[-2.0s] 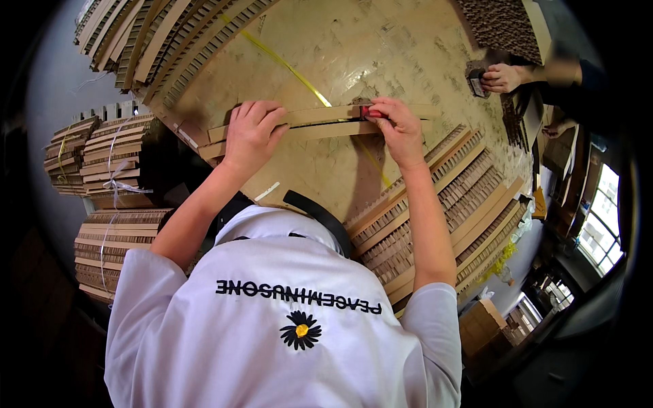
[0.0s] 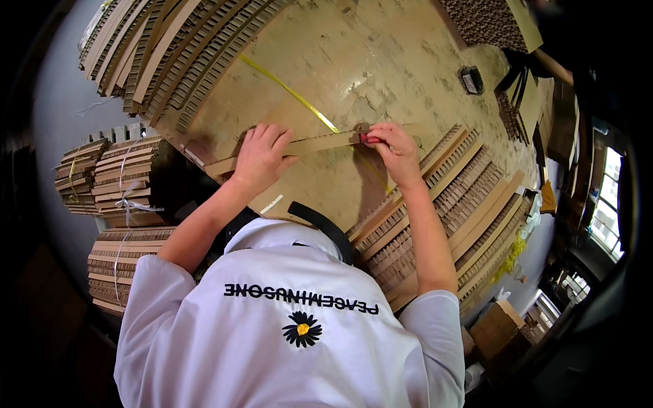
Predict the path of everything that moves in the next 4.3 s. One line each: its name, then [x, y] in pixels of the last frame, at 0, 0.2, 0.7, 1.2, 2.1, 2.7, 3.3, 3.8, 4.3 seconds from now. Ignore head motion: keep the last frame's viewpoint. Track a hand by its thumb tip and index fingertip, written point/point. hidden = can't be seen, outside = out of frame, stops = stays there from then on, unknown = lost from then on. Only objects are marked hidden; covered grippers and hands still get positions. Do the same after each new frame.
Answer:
red hand stamp: [369, 139] [370, 139] [369, 140] [367, 142] [487, 198] [460, 212] [387, 121] [382, 124] [342, 89]
honeycomb cardboard strip: hidden hidden hidden hidden hidden hidden [333, 104] [321, 107] [303, 100]
honeycomb cardboard strip: hidden hidden hidden hidden hidden hidden [341, 117] [316, 123] [316, 123]
pair of honeycomb cardboard strips: hidden hidden hidden hidden hidden hidden [342, 149] [341, 169] [341, 169]
left hand: [289, 157]/[292, 133] [294, 160]/[297, 139] [291, 160]/[296, 140] [288, 162]/[294, 142] [368, 203]/[360, 178] [392, 230]/[378, 198] [317, 184]/[314, 136] [290, 137]/[288, 113] [275, 122]/[284, 107]
right hand: [371, 143]/[372, 136] [374, 143]/[372, 136] [374, 143]/[372, 140] [375, 143]/[371, 140] [487, 200]/[490, 194] [462, 214]/[462, 207] [386, 123]/[389, 116] [381, 126]/[384, 119] [345, 94]/[344, 85]

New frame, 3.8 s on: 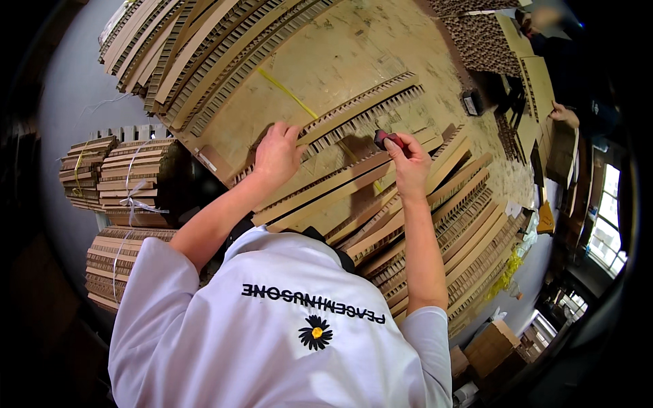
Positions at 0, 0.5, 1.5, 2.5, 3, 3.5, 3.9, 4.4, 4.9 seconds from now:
red hand stamp: [386, 140] [350, 106] [343, 106] [386, 85] [380, 131] [371, 138] [370, 137] [369, 138] [398, 118]
honeycomb cardboard strip: [329, 122] [313, 115] [311, 116] [253, 43] hidden hidden hidden hidden hidden
honeycomb cardboard strip: [337, 135] [337, 135] [337, 135] [337, 135] [332, 145] [331, 146] [331, 145] [330, 147] [254, 64]
left hand: [298, 149]/[298, 126] [285, 135]/[294, 120] [282, 136]/[296, 121] [246, 79]/[245, 65] [303, 170]/[304, 164] [302, 169]/[303, 164] [303, 168]/[302, 163] [304, 168]/[305, 162] [259, 102]/[257, 99]
right hand: [384, 142]/[388, 135] [352, 111]/[352, 102] [348, 109]/[346, 102] [381, 99]/[385, 88] [383, 136]/[381, 127] [374, 141]/[373, 133] [377, 140]/[373, 132] [375, 140]/[372, 137] [395, 129]/[398, 122]

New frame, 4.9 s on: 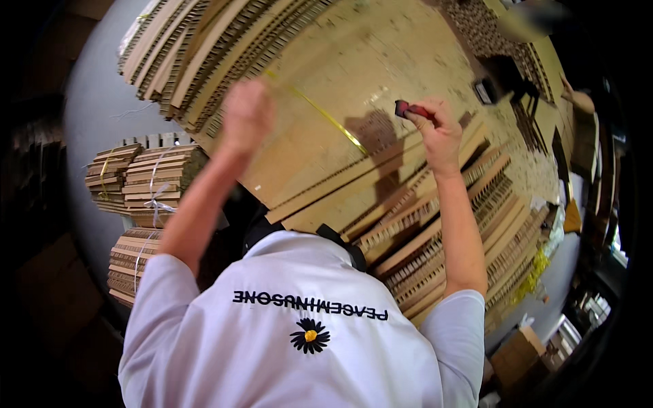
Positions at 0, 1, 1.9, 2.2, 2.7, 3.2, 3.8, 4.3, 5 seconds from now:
red hand stamp: [407, 110] [354, 119] [353, 121] [356, 123] [382, 123] [374, 127] [375, 129] [396, 116] [469, 211]
pair of honeycomb cardboard strips: [357, 184] [320, 136] [320, 135] [320, 138] [322, 135] [321, 136] [321, 136] [325, 129] hidden
left hand: [270, 103]/[268, 100] [300, 161]/[297, 127] [301, 159]/[302, 129] [300, 156]/[312, 135] [299, 159]/[311, 135] [298, 161]/[311, 135] [299, 161]/[310, 136] [288, 148]/[304, 125] [396, 226]/[400, 181]
right hand: [405, 122]/[408, 114] [358, 122]/[354, 115] [356, 121]/[353, 117] [361, 123]/[355, 120] [387, 124]/[387, 117] [377, 131]/[375, 123] [378, 132]/[375, 125] [400, 124]/[402, 115] [474, 210]/[472, 202]

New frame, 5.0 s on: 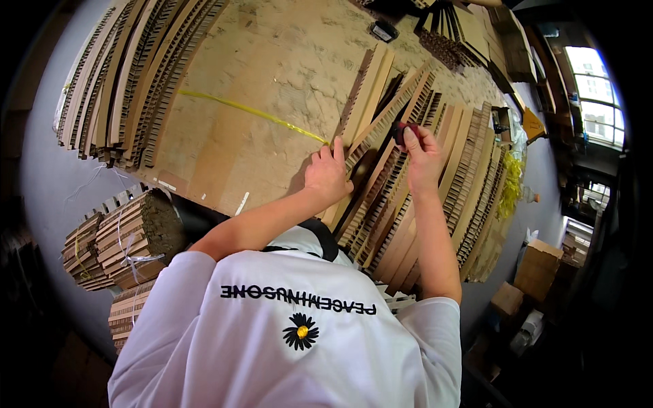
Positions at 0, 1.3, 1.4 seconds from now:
red hand stamp: [403, 133] [326, 100] [323, 101]
bunch of honeycomb cardboard strips: [352, 122] [256, 106] [256, 117]
left hand: [345, 183]/[330, 139] [255, 147]/[230, 114] [249, 153]/[230, 118]
right hand: [407, 128]/[403, 124] [324, 98]/[324, 94] [322, 100]/[323, 94]

